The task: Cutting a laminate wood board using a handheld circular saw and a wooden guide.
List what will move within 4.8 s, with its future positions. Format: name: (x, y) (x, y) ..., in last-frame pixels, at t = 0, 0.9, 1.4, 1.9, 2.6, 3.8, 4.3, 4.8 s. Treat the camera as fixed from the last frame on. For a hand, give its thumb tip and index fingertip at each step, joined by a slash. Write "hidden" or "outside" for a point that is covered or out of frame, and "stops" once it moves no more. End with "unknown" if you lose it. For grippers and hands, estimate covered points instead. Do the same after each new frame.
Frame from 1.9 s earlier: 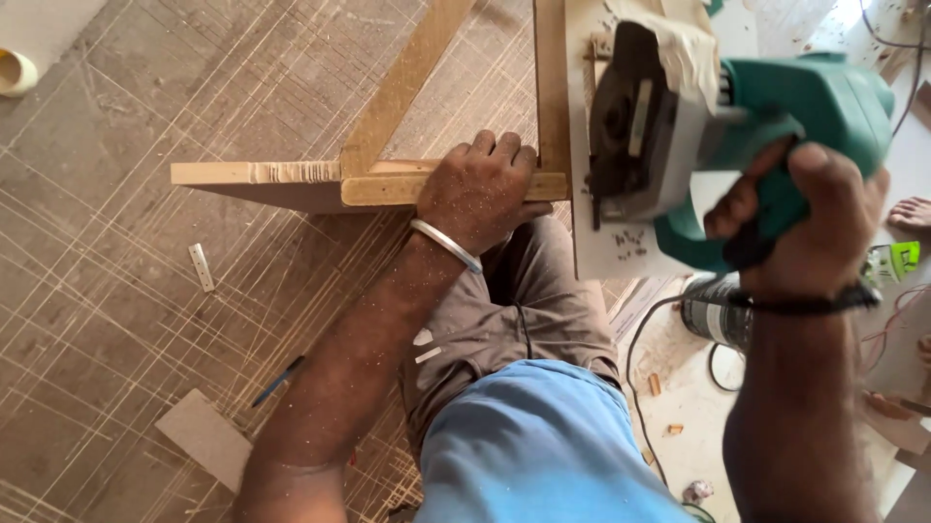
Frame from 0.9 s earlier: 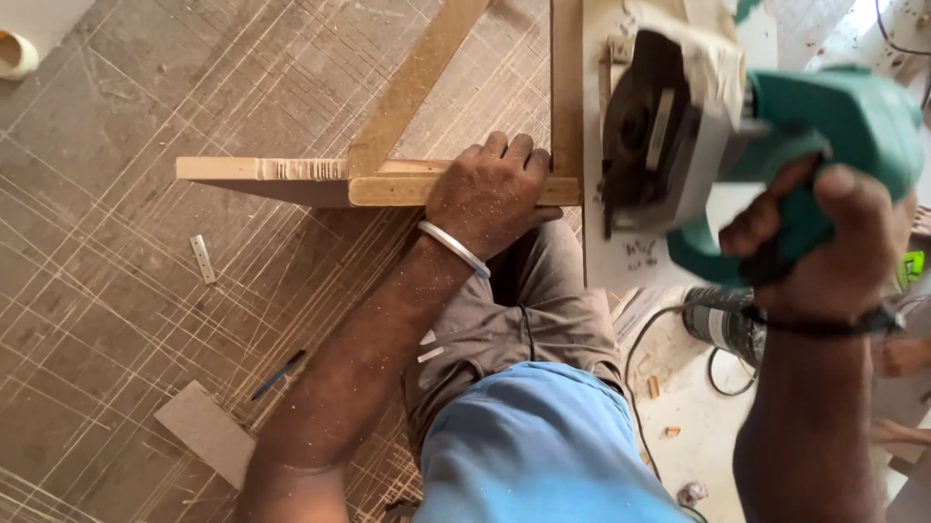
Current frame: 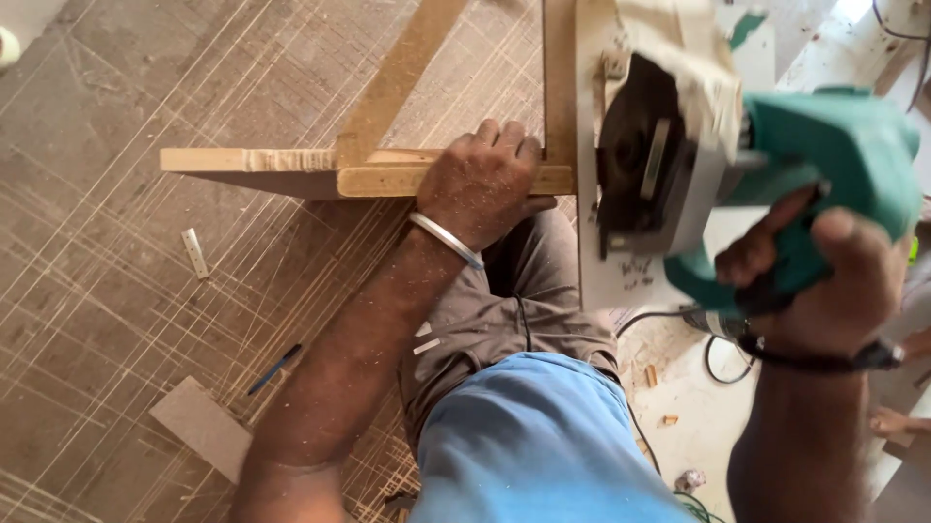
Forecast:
teal circular saw: (724, 171) (719, 201) (726, 117) (720, 206) (724, 200) (726, 217) (716, 108) (722, 225)
right hand: (826, 226)/(784, 231) (820, 272)/(777, 271) (823, 161)/(781, 179) (820, 288)/(778, 281) (832, 275)/(787, 271) (822, 307)/(782, 295) (815, 135)/(770, 160) (818, 317)/(774, 306)

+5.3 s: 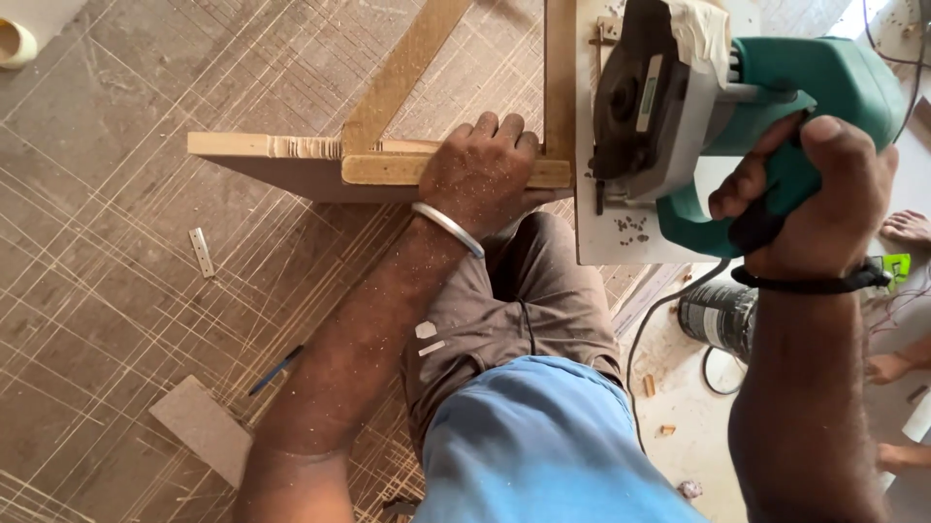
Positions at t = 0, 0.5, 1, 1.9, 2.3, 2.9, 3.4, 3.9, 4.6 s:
teal circular saw: (720, 113) (726, 214) (720, 105) (719, 121) (718, 158) (717, 141) (711, 207) (717, 141) (717, 221)
triangular wooden guide: (410, 65) (402, 65) (406, 57) (394, 62) (394, 64) (396, 72) (386, 70) (391, 68) (387, 61)
laminate wood board: (332, 173) (328, 165) (326, 170) (340, 183) (359, 183) (371, 190) (369, 185) stops
left hand: (570, 201)/(517, 154) (565, 199)/(513, 142) (566, 196)/(517, 146) (546, 194)/(510, 140) (549, 195)/(513, 136) (550, 198)/(516, 141) (555, 192)/(509, 137) (548, 195)/(513, 139) (519, 160)/(505, 133)
right hand: (817, 137)/(774, 166) (820, 297)/(776, 294) (818, 127)/(771, 155) (818, 149)/(772, 179) (814, 202)/(765, 211) (814, 171)/(766, 200) (813, 278)/(767, 277) (812, 180)/(770, 201) (810, 302)/(765, 300)

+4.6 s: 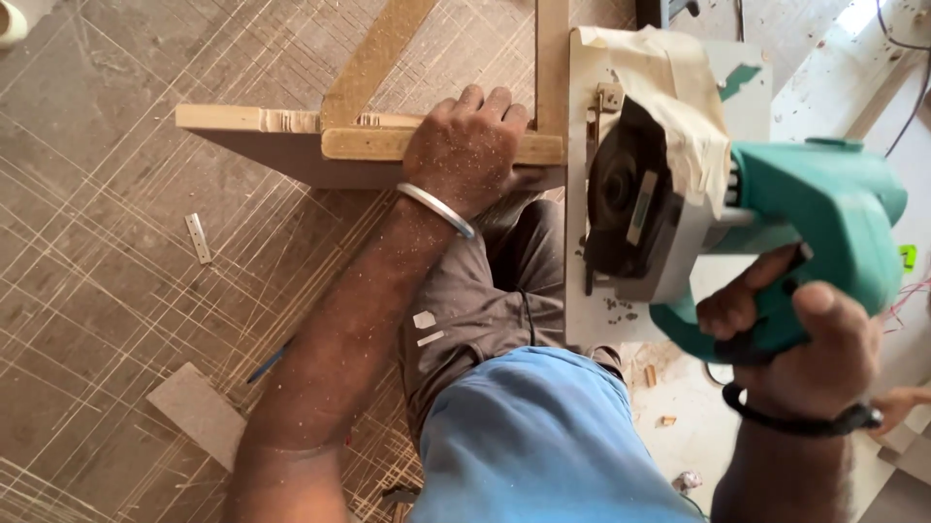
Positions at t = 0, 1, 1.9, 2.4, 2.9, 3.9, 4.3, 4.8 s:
teal circular saw: (713, 211) (719, 203) (716, 181) (713, 113) (717, 189) (709, 168) (715, 187) (715, 110)
left hand: (516, 153)/(502, 125) (543, 172)/(502, 124) (550, 185)/(496, 132) (540, 188)/(501, 134) (535, 173)/(496, 123) (536, 177)/(496, 124) (537, 173)/(500, 126) (542, 187)/(503, 132)
right hand: (806, 290)/(761, 290) (820, 282)/(772, 282) (820, 252)/(773, 252) (807, 147)/(767, 175) (823, 264)/(776, 264) (813, 233)/(768, 238) (814, 254)/(768, 265) (820, 142)/(774, 168)

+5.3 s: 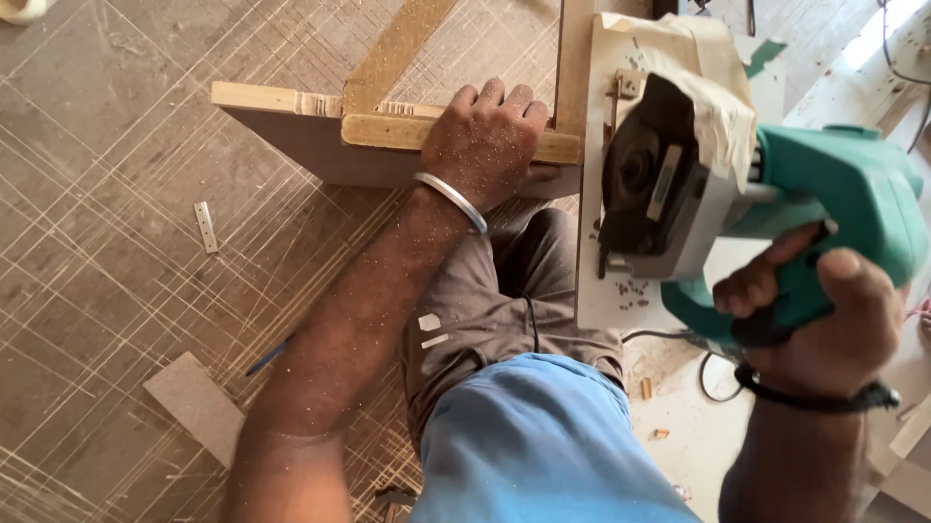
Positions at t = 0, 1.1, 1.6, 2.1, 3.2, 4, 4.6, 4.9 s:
teal circular saw: (733, 192) (730, 189) (728, 92) (726, 183) (725, 173) (720, 189) (720, 130) (725, 111)
right hand: (830, 265)/(787, 271) (825, 267)/(782, 269) (831, 129)/(785, 155) (822, 259)/(777, 265) (815, 234)/(776, 247) (810, 270)/(767, 269) (819, 178)/(777, 202) (833, 152)/(783, 172)

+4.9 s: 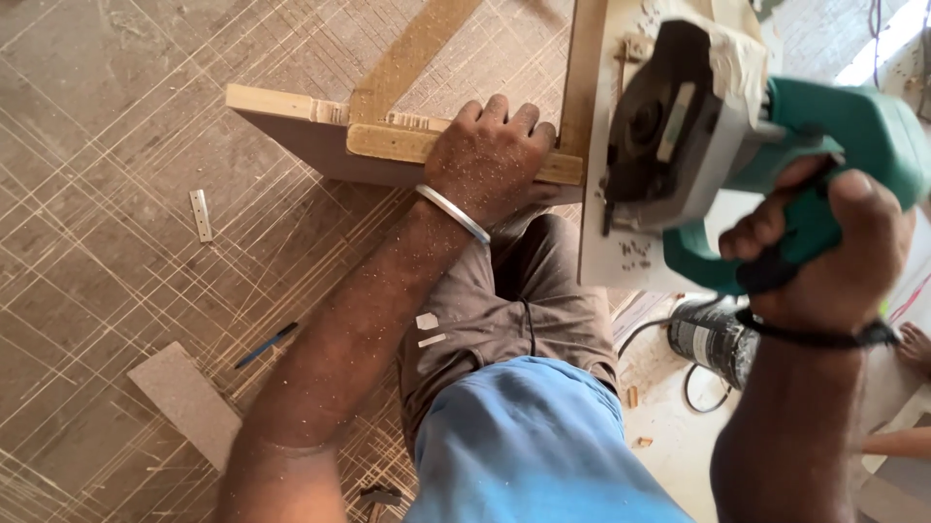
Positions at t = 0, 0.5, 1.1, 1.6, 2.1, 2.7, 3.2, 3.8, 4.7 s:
teal circular saw: (739, 145) (737, 203) (734, 144) (738, 208) (729, 203) (734, 190) (735, 202) (733, 203) (739, 196)
triangular wooden guide: (417, 54) (406, 63) (412, 59) (394, 73) (392, 77) (395, 76) (396, 77) (393, 75) (404, 73)
right hand: (843, 192)/(793, 207) (832, 276)/(784, 284) (846, 190)/(794, 212) (847, 286)/(789, 290) (843, 295)/(784, 304) (860, 281)/(800, 288) (863, 300)/(797, 303) (858, 301)/(791, 305) (866, 291)/(797, 296)

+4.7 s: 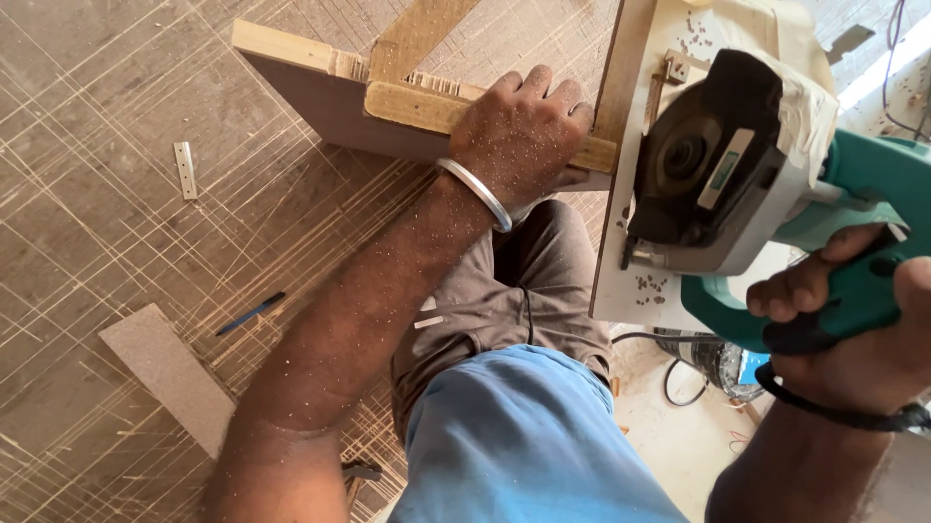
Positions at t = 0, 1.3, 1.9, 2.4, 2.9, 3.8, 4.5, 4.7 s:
teal circular saw: (777, 183) (775, 158) (844, 80) (857, 261) (667, 255) (646, 260) (634, 256) (630, 264)
triangular wooden guide: (425, 33) (414, 32) outside outside outside outside (414, 117) (440, 98)
laminate wood board: (416, 141) (411, 137) (405, 139) (515, 92) (613, 72) (630, 104) (576, 223) (579, 208)
left hand: (584, 179)/(557, 123) (578, 175)/(554, 115) (570, 173)/(549, 111) (576, 93)/(538, 31) (639, 52)/outside (621, 147)/(608, 140) (599, 321)/(587, 309) (598, 299)/(584, 282)
right hand: (911, 286)/(830, 289) (916, 247)/(836, 263) outside outside (732, 305)/(719, 301) (672, 335)/(664, 324) (652, 344)/(639, 337) (654, 346)/(642, 339)

